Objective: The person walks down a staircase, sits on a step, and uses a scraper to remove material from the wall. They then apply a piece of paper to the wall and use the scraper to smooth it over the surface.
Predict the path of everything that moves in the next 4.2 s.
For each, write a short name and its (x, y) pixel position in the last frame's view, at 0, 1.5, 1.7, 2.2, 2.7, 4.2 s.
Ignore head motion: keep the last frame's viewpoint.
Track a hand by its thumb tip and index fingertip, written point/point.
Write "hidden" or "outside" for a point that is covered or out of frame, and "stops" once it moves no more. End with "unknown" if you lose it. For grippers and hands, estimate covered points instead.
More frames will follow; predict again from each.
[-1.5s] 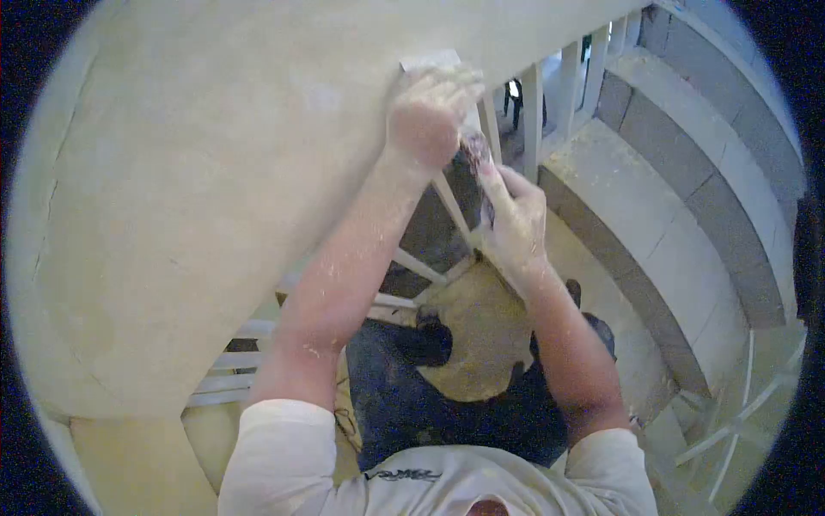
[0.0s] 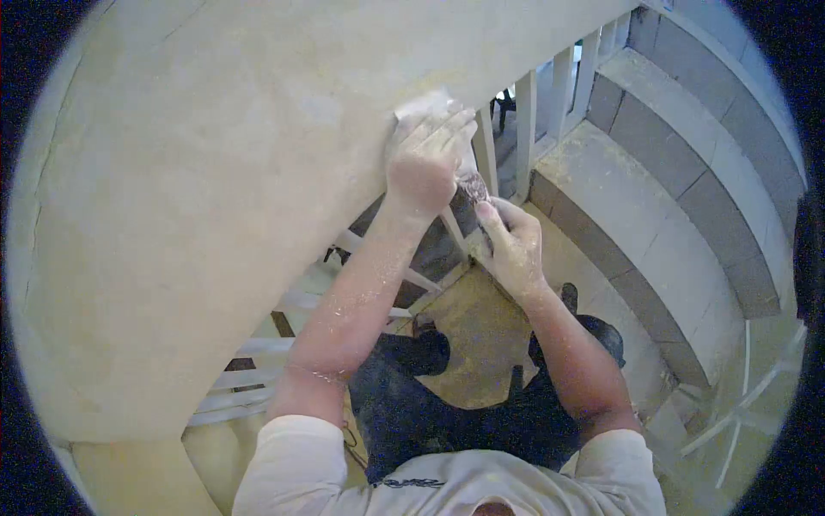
metal scraper with dark red handle: (468, 175) (493, 181) (496, 155) (493, 176) (495, 182) (477, 210)
left hand: (463, 132)/(472, 113) (489, 149)/(500, 134) (487, 136)/(494, 123) (488, 145)/(497, 134) (488, 145)/(501, 133) (481, 175)/(488, 163)
right hand: (481, 195)/(475, 196) (503, 207)/(499, 202) (501, 193)/(490, 201) (500, 204)/(492, 212) (502, 202)/(490, 208) (486, 230)/(473, 236)

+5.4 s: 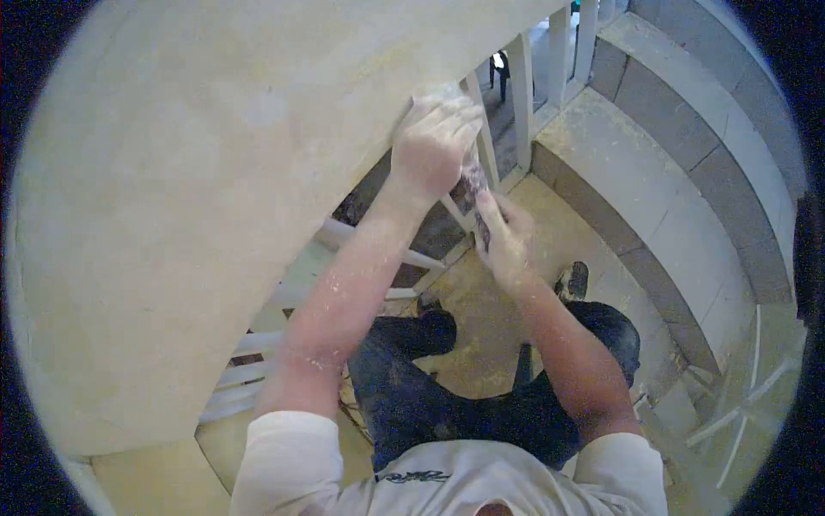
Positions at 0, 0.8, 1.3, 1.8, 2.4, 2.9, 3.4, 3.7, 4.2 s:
metal scraper with dark red handle: (470, 170) (474, 170) (544, 205) (533, 184) (515, 161) (503, 118) (515, 147) (501, 162) (480, 140)
left hand: (466, 139)/(476, 125) (470, 124)/(480, 110) (461, 297)/(458, 278) (452, 350)/(450, 338) (482, 372)/(486, 357) (476, 337)/(478, 322) (517, 304)/(507, 285) (500, 151)/(516, 111) (477, 116)/(488, 90)
right hand: (478, 195)/(466, 203) (486, 183)/(472, 194) (551, 181)/(537, 199) (508, 198)/(513, 195) (498, 194)/(508, 198) (484, 133)/(490, 117) (512, 175)/(507, 176) (507, 183)/(487, 161) (500, 173)/(483, 136)

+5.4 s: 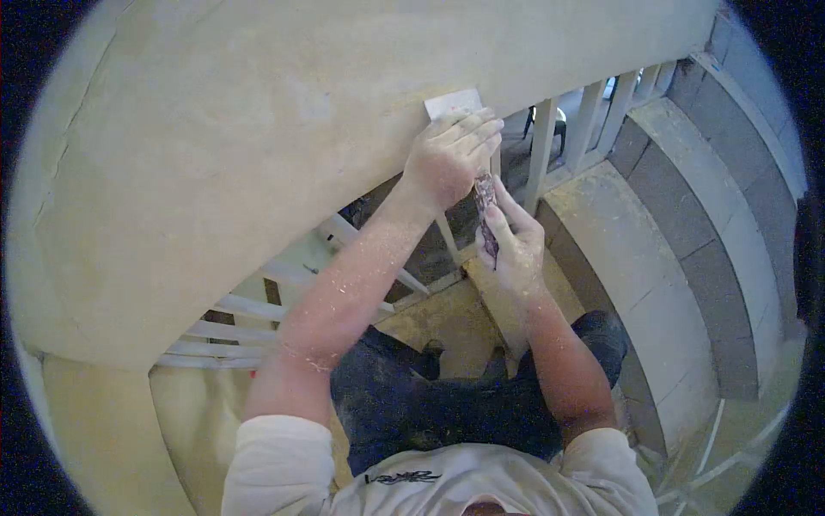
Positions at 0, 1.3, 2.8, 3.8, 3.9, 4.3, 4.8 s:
metal scraper with dark red handle: (481, 178) (483, 179) (472, 186) (429, 240) (431, 235) stops
left hand: (486, 154)/(495, 142) (491, 146)/(504, 133) (481, 146)/(492, 132) (428, 218)/(438, 201) (430, 211)/(440, 195) stops
right hand: (486, 206)/(487, 179) (491, 208)/(493, 179) (480, 209)/(480, 186) (435, 267)/(433, 249) (438, 264)/(435, 245) (447, 257)/(445, 245) (445, 259)/(441, 254)

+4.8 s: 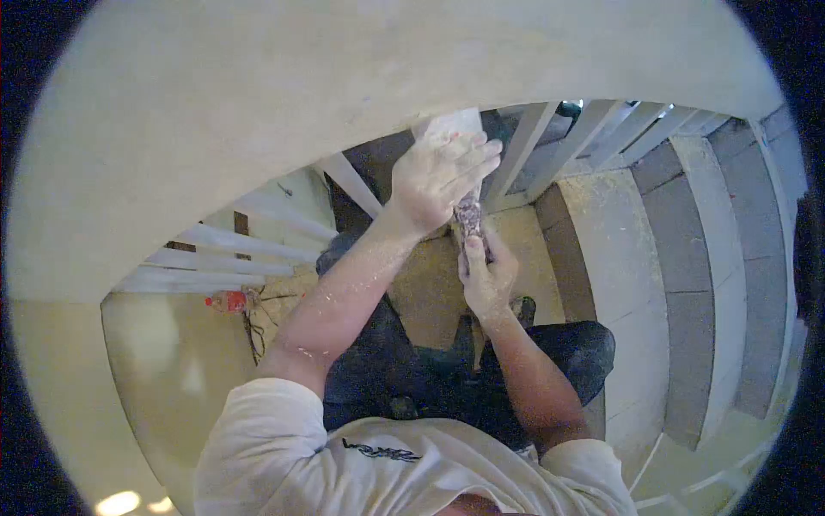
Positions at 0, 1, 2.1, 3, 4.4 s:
metal scraper with dark red handle: (467, 200) (473, 191) (444, 208) (442, 198) (613, 145)
left hand: (479, 172)/(494, 158) (490, 158)/(502, 146) (447, 180)/(466, 166) (418, 216)/(429, 195) (170, 128)/(102, 126)
right hand: (469, 234)/(462, 224) (473, 225)/(468, 217) (441, 242)/(444, 228) (456, 234)/(461, 227) (652, 103)/(592, 123)

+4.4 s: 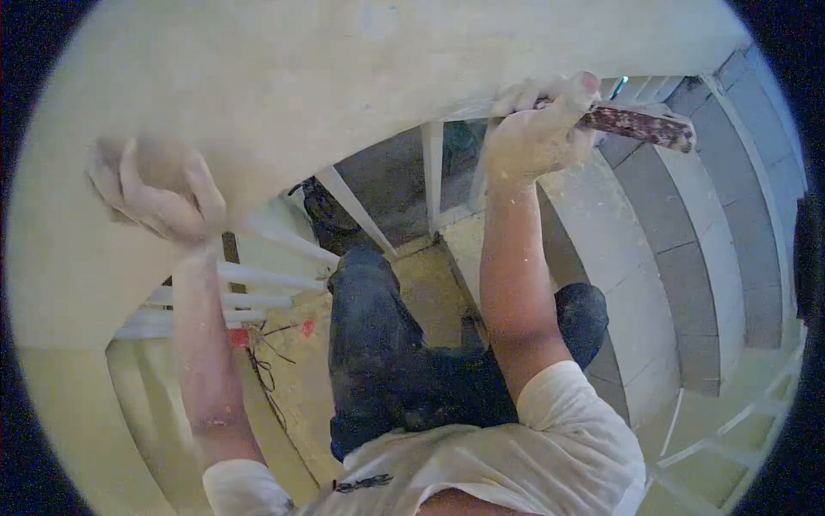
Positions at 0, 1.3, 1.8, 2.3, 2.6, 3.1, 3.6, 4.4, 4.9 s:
metal scraper with dark red handle: (574, 114) (563, 113) (537, 123) (540, 117) (564, 137) (555, 135) (537, 143) (515, 132) (480, 160)
left hand: (195, 138)/(130, 131) (220, 140)/(150, 126) (216, 138)/(152, 122) (216, 140)/(151, 128) (217, 142)/(146, 131) (221, 143)/(150, 133) (215, 151)/(155, 137) (212, 152)/(149, 140) (220, 153)/(152, 139)
right hand: (596, 75)/(554, 101) (586, 103)/(570, 89) (558, 86)/(526, 100) (567, 105)/(530, 108) (585, 124)/(550, 105) (577, 111)/(540, 110) (567, 131)/(531, 130) (552, 128)/(524, 115) (521, 133)/(468, 133)

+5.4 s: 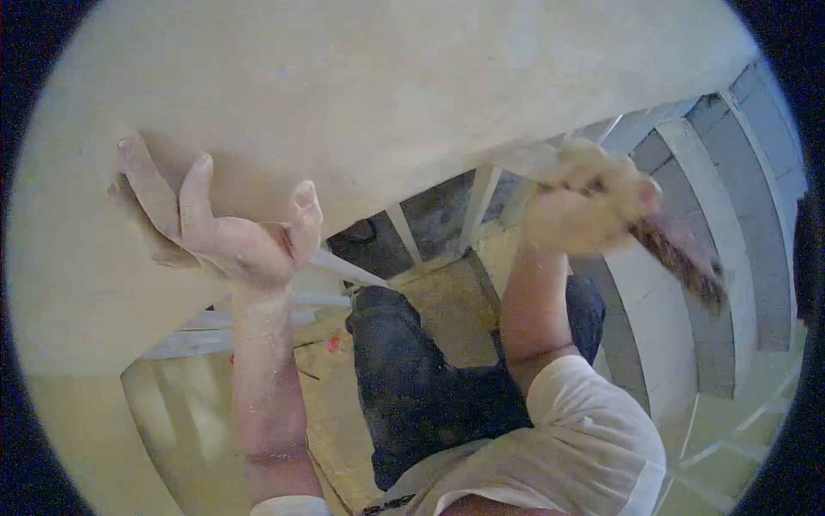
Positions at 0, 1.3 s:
metal scraper with dark red handle: (612, 209) (562, 176)
left hand: (299, 173)/(198, 147) (299, 156)/(205, 123)
right hand: (652, 202)/(602, 187) (606, 220)/(601, 194)

